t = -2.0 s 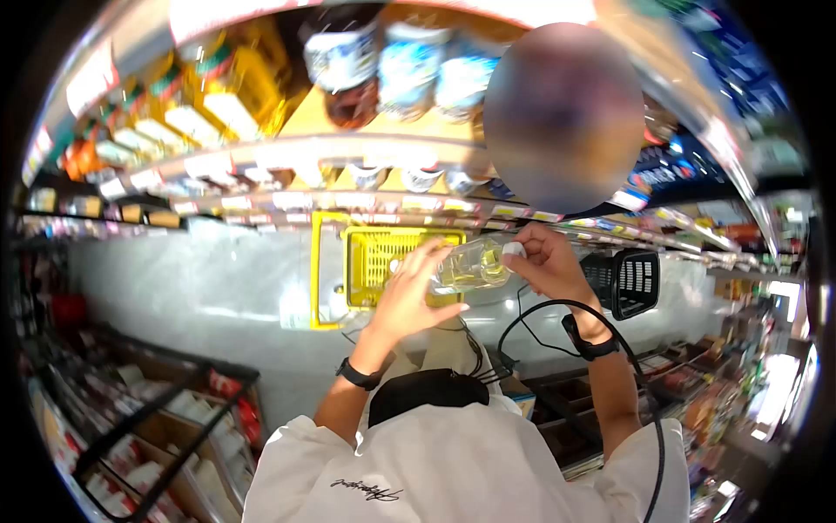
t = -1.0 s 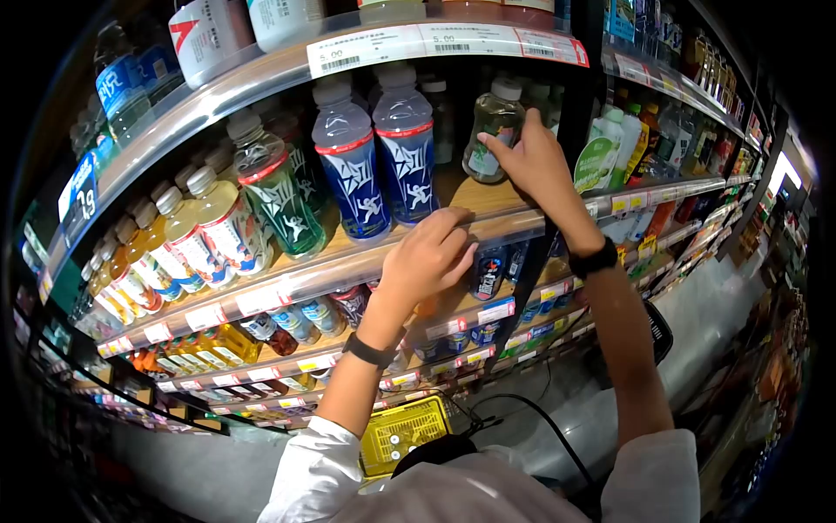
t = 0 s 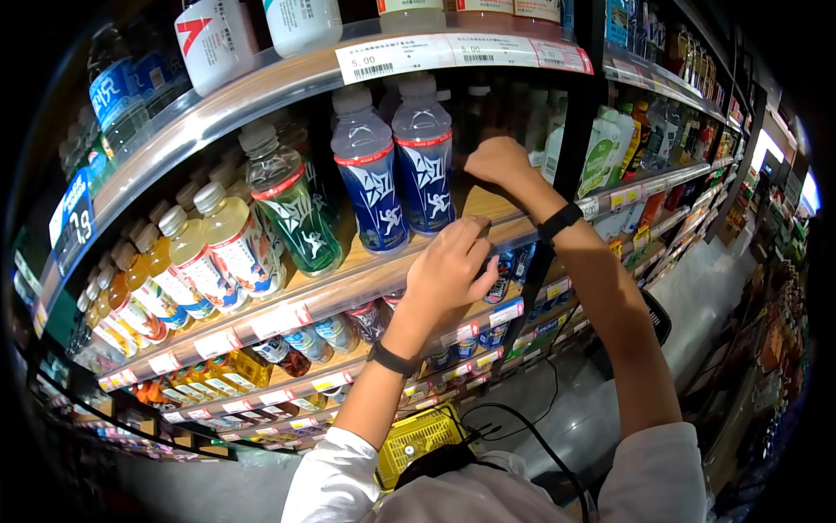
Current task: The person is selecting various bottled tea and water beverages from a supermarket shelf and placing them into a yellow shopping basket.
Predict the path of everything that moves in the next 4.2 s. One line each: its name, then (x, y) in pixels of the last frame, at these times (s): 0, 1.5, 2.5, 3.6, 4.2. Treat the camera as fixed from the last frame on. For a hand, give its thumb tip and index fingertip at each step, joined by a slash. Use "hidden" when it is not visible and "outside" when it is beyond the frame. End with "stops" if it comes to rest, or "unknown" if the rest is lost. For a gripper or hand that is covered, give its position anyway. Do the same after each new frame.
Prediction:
clear bottle with green label: hidden hidden (447, 452) (458, 342) (487, 149)
left hand: (495, 253)/(482, 244) (487, 285)/(480, 277) (414, 492)/(411, 491) (462, 376)/(450, 338) (481, 247)/(474, 241)
right hand: (460, 153)/(484, 156) (496, 150)/(506, 135) (449, 457)/(447, 446) (469, 378)/(456, 313) (477, 162)/(504, 118)

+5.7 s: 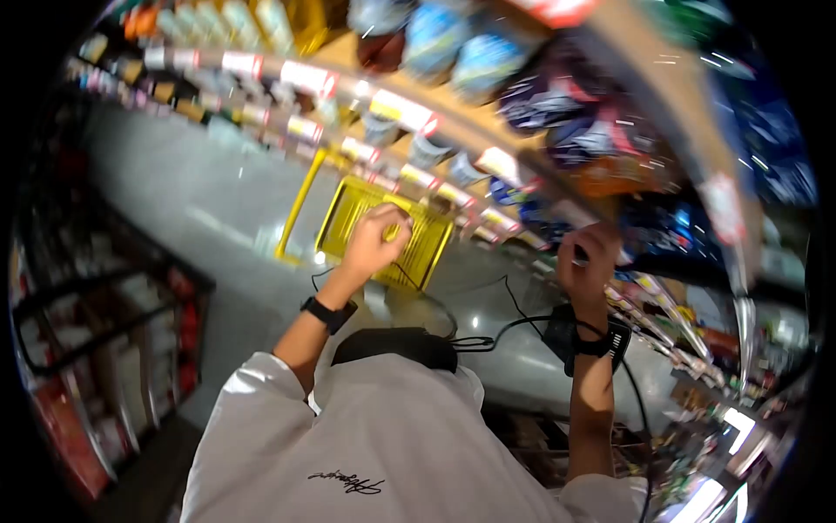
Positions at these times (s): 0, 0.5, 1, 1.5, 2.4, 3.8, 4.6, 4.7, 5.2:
clear bottle with green label: (384, 252) (384, 252) (386, 255) (511, 263) (807, 267) (805, 232) stops
left hand: (407, 223)/(405, 223) (343, 280)/(341, 279) (346, 285)/(339, 274) (496, 313)/(501, 251) (744, 286)/(780, 264) (578, 284)/(588, 274) (332, 289)/(326, 279) (329, 290)/(323, 281) (333, 276)/(325, 262)
right hand: (565, 233)/(572, 232) (384, 260)/(392, 246) (388, 256)/(401, 254) (516, 298)/(547, 256) unknown

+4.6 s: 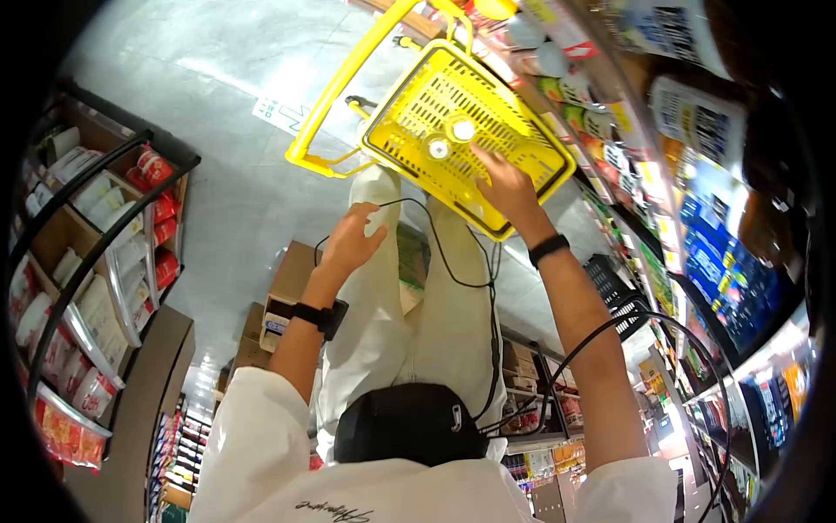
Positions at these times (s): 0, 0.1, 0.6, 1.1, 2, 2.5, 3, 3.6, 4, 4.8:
clear bottle with green label: (461, 129) (460, 130) (505, 180) (704, 453) hidden hidden hidden hidden hidden hidden
left hand: (386, 226)/(376, 205) (379, 225)/(370, 205) (411, 241)/(396, 202) (656, 512)/(700, 463) unknown
right hand: (479, 175)/(475, 140) (466, 157)/(458, 123) (526, 198)/(540, 177) (711, 507)/(759, 461) unknown

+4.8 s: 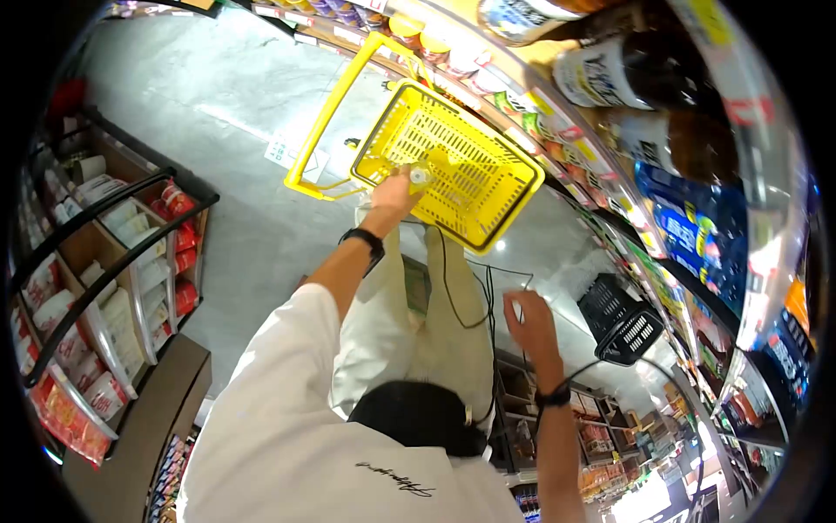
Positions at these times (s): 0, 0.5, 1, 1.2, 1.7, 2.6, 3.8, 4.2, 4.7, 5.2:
clear bottle with green label: (421, 175) (434, 171) (612, 419) (677, 469) hidden hidden hidden hidden hidden hidden
left hand: (422, 190)/(404, 160) (431, 181)/(423, 159) (632, 431)/(623, 393) (667, 505)/(700, 462) unknown
right hand: (508, 299)/(509, 295) (500, 351)/(500, 348) (578, 440)/(646, 401) (647, 488)/(684, 434) unknown

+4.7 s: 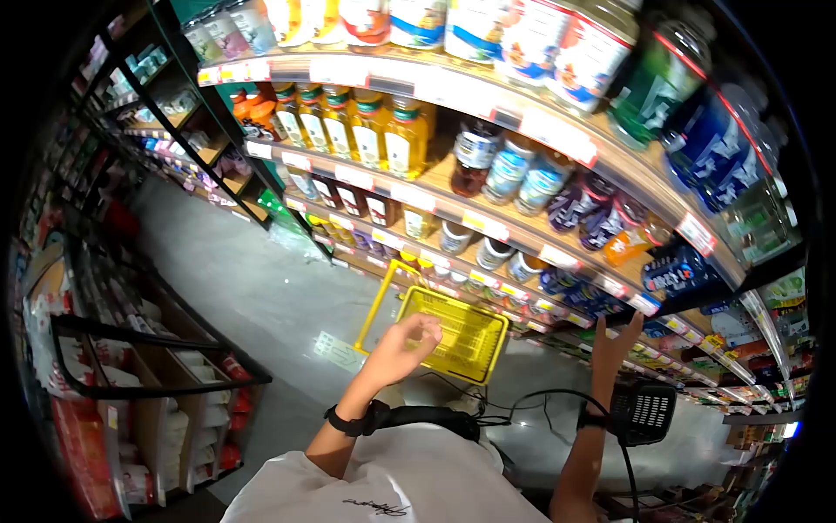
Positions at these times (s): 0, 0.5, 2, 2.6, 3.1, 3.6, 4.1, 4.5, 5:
dark oolong tea bottle: (474, 156) (474, 156) (441, 347) (423, 342) (409, 341) stops
amber tea bottle with light blue label: (509, 169) (509, 169) (509, 169) (509, 169) (509, 169) (509, 169) (521, 232) (456, 292) (441, 345)
left hand: (435, 332)/(435, 325) (420, 164)/(427, 129) (441, 372)/(433, 352) (409, 375)/(401, 366) (397, 373)/(392, 365) (397, 355)/(394, 348) (424, 330)/(422, 328) (393, 301)/(423, 294) (415, 343)/(420, 343)
right hand: (603, 312)/(638, 305) (531, 376)/(543, 372) (436, 346)/(446, 339) (421, 345)/(426, 338) (400, 332)/(409, 327) (487, 173)/(513, 145) (506, 232)/(530, 205) (450, 286)/(499, 259) (447, 319)/(449, 320)

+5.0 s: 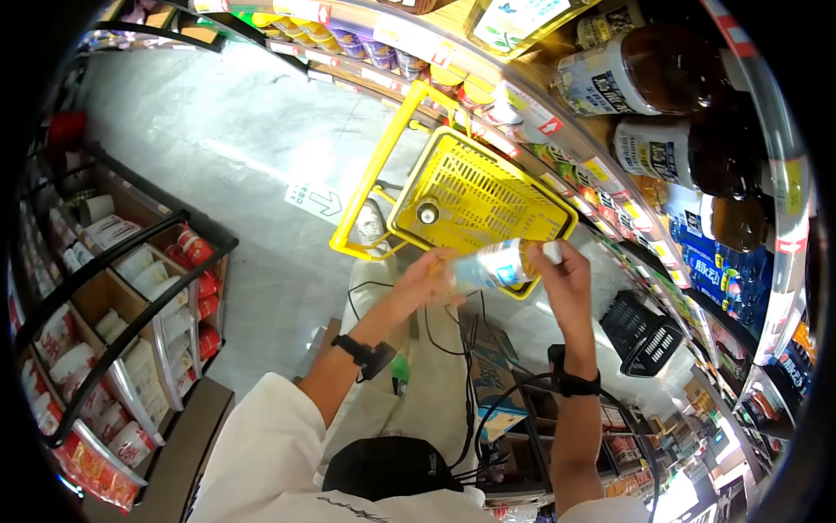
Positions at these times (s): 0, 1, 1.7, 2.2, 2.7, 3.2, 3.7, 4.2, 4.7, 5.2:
amber tea bottle with light blue label: (494, 265) (453, 229) (452, 226) (452, 226) (452, 226) (452, 226) (452, 226) (452, 226) (452, 226) hidden
amber tea bottle with light blue label: hidden hidden hidden (748, 438) (530, 295) (488, 241) (475, 240) (475, 240) (475, 240) hidden
left hand: (449, 264)/(456, 252) (408, 271)/(408, 268) (415, 264)/(432, 250) (726, 316)/(705, 267) (503, 275)/(507, 281) (395, 254)/(386, 244) (325, 265)/(322, 260) (370, 277)/(379, 257) (305, 264)/(323, 246) unknown
right hand: (529, 246)/(527, 241) (451, 234)/(461, 215) unknown

